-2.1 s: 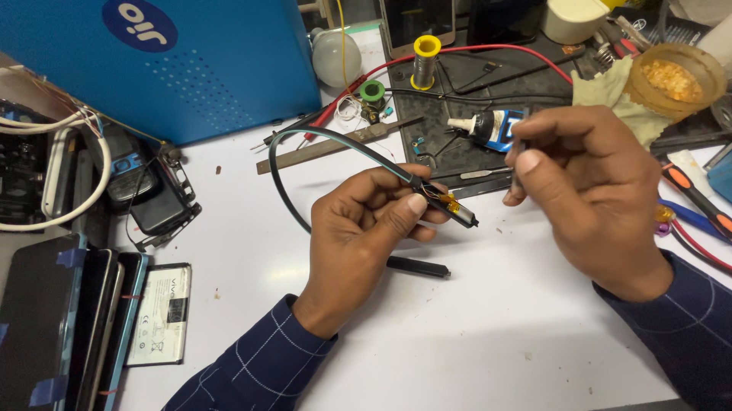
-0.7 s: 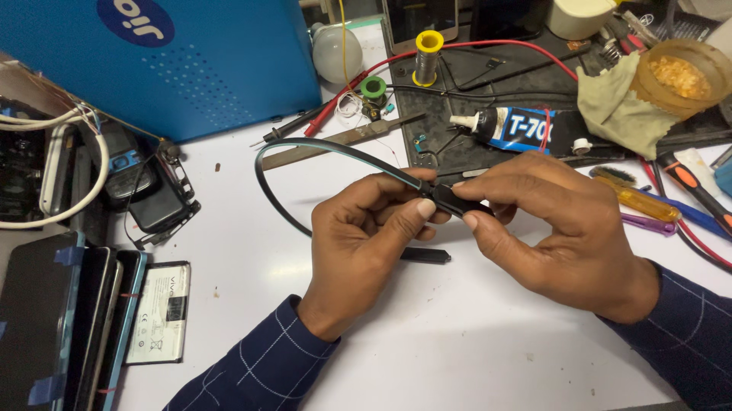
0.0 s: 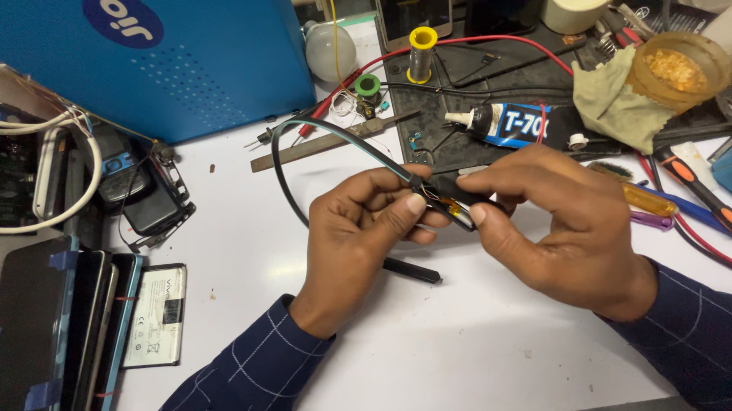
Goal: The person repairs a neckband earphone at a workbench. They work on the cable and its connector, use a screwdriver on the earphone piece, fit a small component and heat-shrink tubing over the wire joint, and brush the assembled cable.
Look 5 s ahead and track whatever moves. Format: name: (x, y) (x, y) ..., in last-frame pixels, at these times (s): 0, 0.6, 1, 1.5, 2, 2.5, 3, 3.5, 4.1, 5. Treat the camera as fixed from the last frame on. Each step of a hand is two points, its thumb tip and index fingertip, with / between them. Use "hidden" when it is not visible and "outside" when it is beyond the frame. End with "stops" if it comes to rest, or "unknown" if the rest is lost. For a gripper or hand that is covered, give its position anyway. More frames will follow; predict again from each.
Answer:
black and teal neckband earphone: (291, 121) (298, 114) (296, 114) (286, 117) (287, 115) (274, 116) (272, 118) (272, 130) (274, 146) (270, 141)
small black plastic casing cover: (460, 192) (472, 184) (482, 158) (525, 134) (546, 163) (482, 158) (476, 174) (472, 177) (454, 188) (455, 189)
right hand: (480, 210)/(473, 177) (490, 203)/(485, 173) (495, 178)/(487, 141) (524, 160)/(529, 146) (525, 164)/(537, 155) (505, 177)/(482, 144) (508, 171)/(471, 163) (494, 187)/(469, 162) (472, 207)/(479, 181) (476, 209)/(476, 183)

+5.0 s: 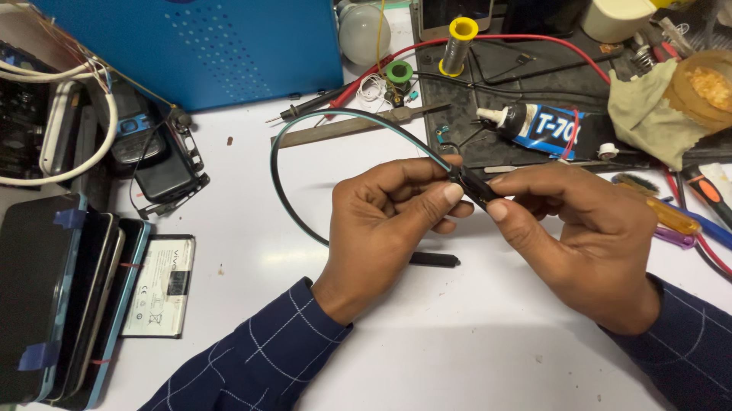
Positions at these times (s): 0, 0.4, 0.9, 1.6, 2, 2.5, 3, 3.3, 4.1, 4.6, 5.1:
black and teal neckband earphone: (295, 118) (296, 116) (300, 110) (312, 14) outside (324, 12) (357, 7) outside (341, 31) (373, 74) (386, 19)
small black plastic casing cover: (478, 187) (475, 189) (469, 191) (494, 197) (490, 204) (485, 203) (484, 218) (483, 220) (472, 208) (467, 214) (442, 215)
left hand: (450, 190)/(457, 165) (449, 191)/(456, 167) (447, 193)/(455, 168) (466, 208)/(472, 173) (463, 214)/(465, 191) (451, 207)/(460, 182) (452, 216)/(463, 193) (453, 216)/(465, 186) (442, 202)/(452, 185) (433, 198)/(451, 189) (351, 132)/(386, 150)
right hand: (498, 209)/(501, 182) (492, 213)/(498, 187) (480, 219)/(485, 192) (485, 215)/(494, 184) (480, 226)/(497, 188) (481, 226)/(497, 188) (489, 240)/(506, 213) (483, 237)/(505, 206) (480, 238)/(495, 212) (477, 243)/(492, 220) (478, 246)/(469, 208)

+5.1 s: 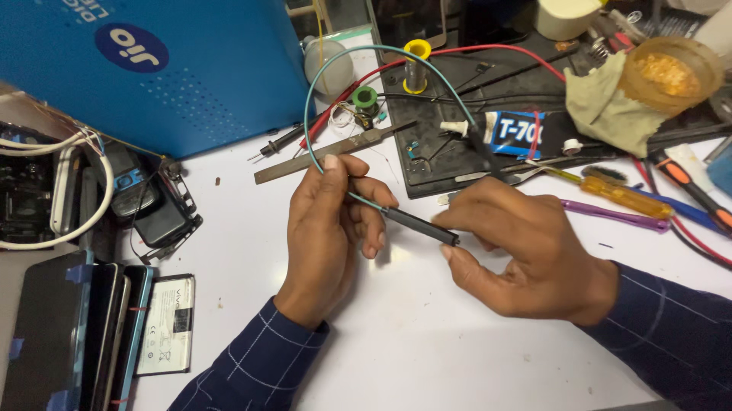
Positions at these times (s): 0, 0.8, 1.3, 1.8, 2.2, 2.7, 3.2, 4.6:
black and teal neckband earphone: (343, 53) (346, 49) (320, 113) (284, 196) (285, 200) (290, 150) (282, 185) (293, 130)
small black plastic casing cover: (423, 226) (395, 230) hidden hidden hidden hidden hidden hidden
left hand: (326, 159)/(362, 171) (327, 161)/(347, 155) (420, 212)/(436, 188) (423, 230)/(431, 210) (435, 236)/(441, 218) (427, 233)/(437, 220) (419, 230)/(427, 213) (404, 213)/(417, 197)
right hand: (459, 253)/(444, 218) (485, 202)/(468, 220) (461, 252)/(454, 254) (451, 235)/(462, 210) (455, 230)/(466, 216) (455, 234)/(468, 219) (445, 238)/(452, 213) (494, 208)/(472, 220)

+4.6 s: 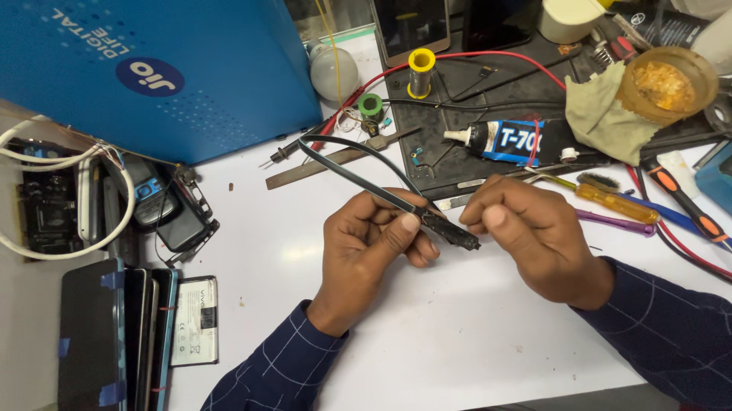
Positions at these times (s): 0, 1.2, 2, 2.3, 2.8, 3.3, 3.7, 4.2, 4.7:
black and teal neckband earphone: (302, 140) (300, 135) (280, 148) (335, 85) (321, 122) (254, 138) (286, 122) (294, 127) (359, 116)
blue-handled cleaning brush: (657, 210) (657, 210) (657, 210) (643, 198) (671, 182) (461, 302) (461, 288) (456, 304) (473, 288)
left hand: (409, 218)/(421, 201) (405, 216)/(416, 194) (395, 208)/(408, 186) (405, 202)/(430, 182) (398, 231)/(425, 223) (395, 231)/(410, 213) (398, 223)/(414, 204) (381, 217)/(399, 200) (399, 236)/(427, 207)
right hand: (493, 214)/(473, 223) (468, 251)/(460, 240) (547, 213)/(539, 199) (665, 206)/(654, 187) (658, 183)/(680, 172) (476, 325)/(471, 298) (466, 309)/(462, 290) (463, 321)/(460, 297) (486, 307)/(483, 284)

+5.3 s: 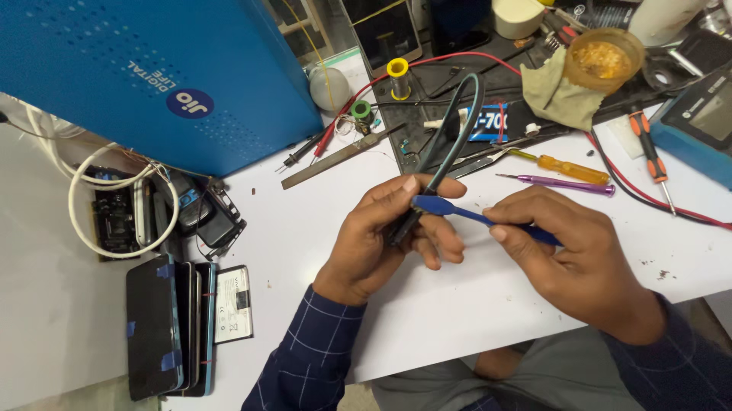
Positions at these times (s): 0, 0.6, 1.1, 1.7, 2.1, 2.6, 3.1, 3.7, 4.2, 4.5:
black and teal neckband earphone: (474, 76) (384, 89) (383, 106) (383, 68) (391, 87) (378, 101) (302, 128) (328, 137) (322, 136) (337, 134)
blue-handled cleaning brush: (480, 218) (476, 256) (479, 226) (471, 247) (480, 213) (469, 236) (450, 292) (452, 259) (456, 279) (465, 254)
left hand: (404, 181)/(454, 195) (406, 178)/(457, 168) (405, 175)/(442, 172) (400, 132)/(434, 137) (419, 150)/(448, 160) (404, 169)/(437, 169) (362, 174)/(396, 174) (388, 188)/(422, 183) (384, 179)/(420, 176) (405, 181)/(439, 181)
right hand: (496, 234)/(495, 216) (495, 255)/(488, 243) (494, 236)/(492, 225) (487, 259)/(484, 249) (496, 230)/(493, 219) (479, 255)/(481, 243) (456, 304)/(453, 286) (463, 282)/(460, 268) (472, 296)/(470, 280) (476, 274)/(475, 258)

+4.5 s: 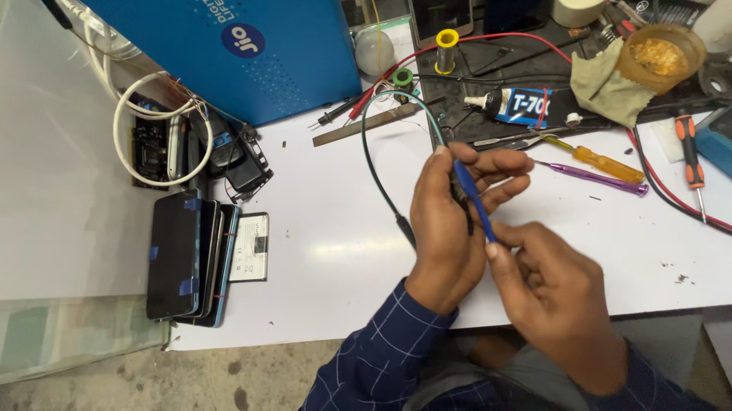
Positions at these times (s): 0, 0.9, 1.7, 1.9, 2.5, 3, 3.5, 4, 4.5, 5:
black and teal neckband earphone: (377, 95) (421, 80) (386, 80) (391, 83) (398, 80) (435, 48) (511, 82) (283, 209) (581, 178) (553, 132)
blue-handled cleaning brush: (487, 227) (504, 220) (479, 269) (488, 214) (501, 271) (559, 233) (548, 234) (521, 250) (501, 244) (501, 251)
left hand: (437, 152)/(471, 156) (442, 156)/(472, 167) (407, 145)/(436, 163) (426, 153)/(460, 180) (407, 157)/(460, 169) (435, 203)/(444, 201) (404, 213)/(432, 210) (414, 205)/(446, 212) (442, 245)/(450, 235) (441, 225)/(460, 214)
right hand: (492, 252)/(493, 238) (519, 240)/(520, 226) (487, 281)/(480, 267) (502, 232)/(506, 218) (517, 291)/(505, 279) (527, 256)/(519, 235) (522, 260)/(502, 244) (532, 259)/(502, 256) (502, 258)/(501, 243) (507, 268)/(511, 259)

